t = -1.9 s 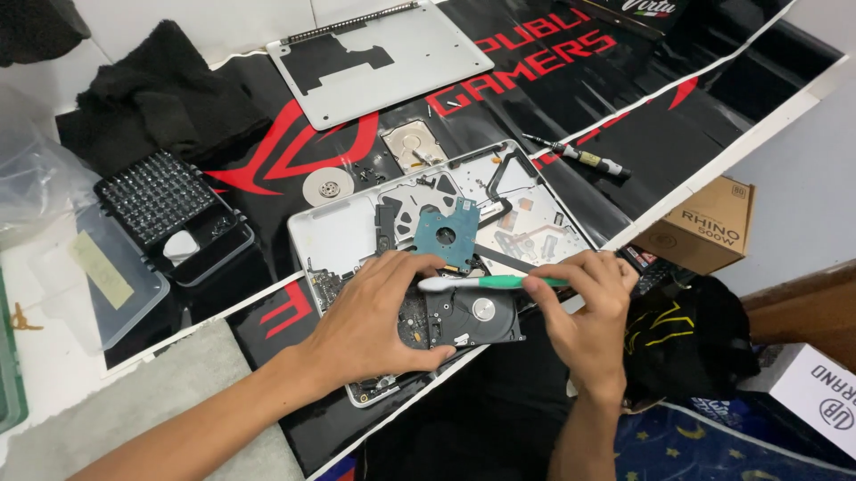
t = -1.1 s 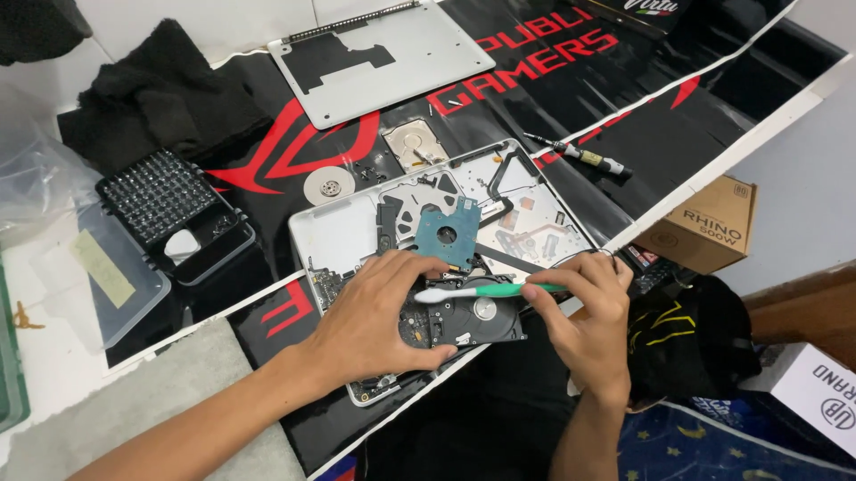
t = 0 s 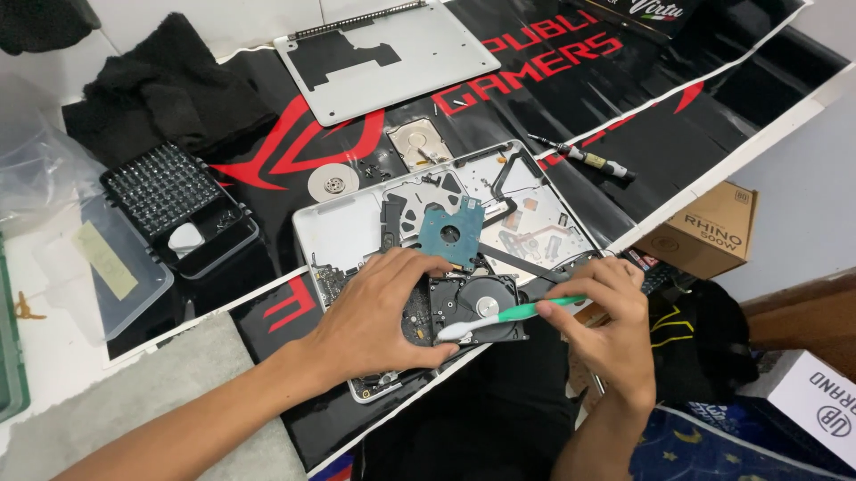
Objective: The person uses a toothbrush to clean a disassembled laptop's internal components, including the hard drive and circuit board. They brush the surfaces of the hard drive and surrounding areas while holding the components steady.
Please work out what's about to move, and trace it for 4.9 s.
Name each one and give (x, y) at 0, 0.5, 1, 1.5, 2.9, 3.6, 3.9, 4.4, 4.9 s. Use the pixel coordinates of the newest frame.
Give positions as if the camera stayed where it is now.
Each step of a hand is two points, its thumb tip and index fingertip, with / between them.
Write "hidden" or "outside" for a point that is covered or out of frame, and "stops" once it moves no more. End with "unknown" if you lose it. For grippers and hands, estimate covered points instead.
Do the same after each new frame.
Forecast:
green and white toothbrush: (510, 315) (572, 310) (572, 306) (563, 307) (574, 310) (569, 317) (573, 317) (573, 289) (567, 281)
right hand: (537, 303)/(546, 304) (596, 304)/(605, 307) (598, 298)/(607, 299) (591, 300)/(598, 298) (598, 302)/(604, 304) (592, 305)/(599, 310) (597, 305)/(604, 302) (598, 282)/(605, 283) (593, 275)/(602, 275)

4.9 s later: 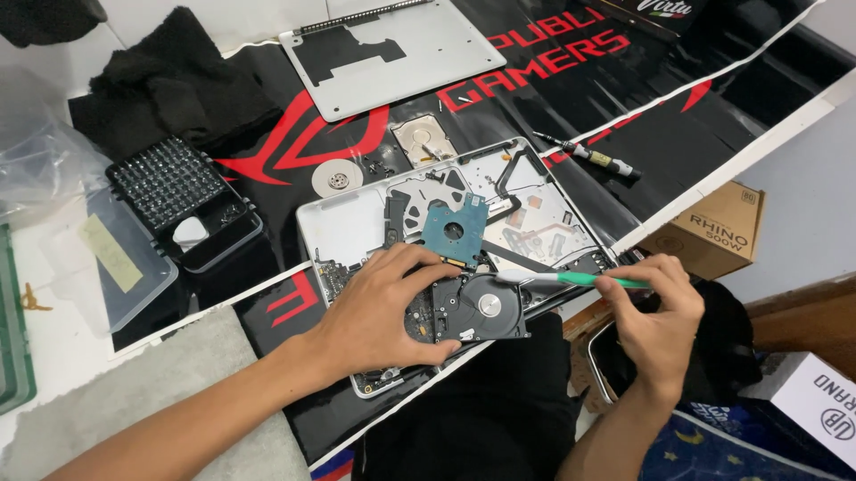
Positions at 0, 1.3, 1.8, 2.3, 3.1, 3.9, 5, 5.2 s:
green and white toothbrush: (571, 279) (553, 279) (586, 286) (538, 282) (496, 291) (511, 299) (516, 285) (503, 290)
right hand: (598, 274)/(607, 274) (579, 275)/(589, 276) (613, 280)/(622, 280) (564, 272)/(575, 275) (523, 285)/(536, 282) (541, 291)/(549, 284) (554, 281)/(559, 277) (536, 286)/(543, 283)

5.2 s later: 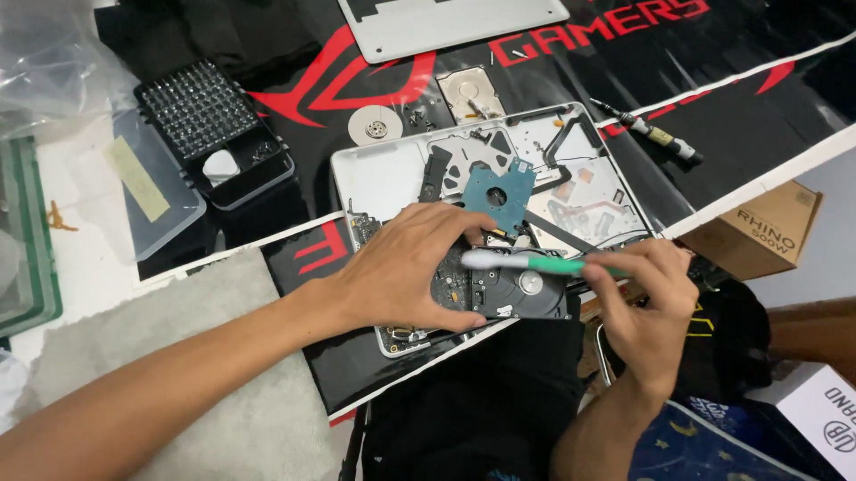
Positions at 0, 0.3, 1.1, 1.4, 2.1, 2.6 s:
green and white toothbrush: (544, 265) (547, 276) (556, 289) (573, 303) (628, 296) (598, 250)
right hand: (582, 264)/(588, 262) (584, 272)/(588, 270) (597, 279)/(598, 278) (613, 290)/(612, 293) (670, 288)/(667, 288) (641, 254)/(639, 257)

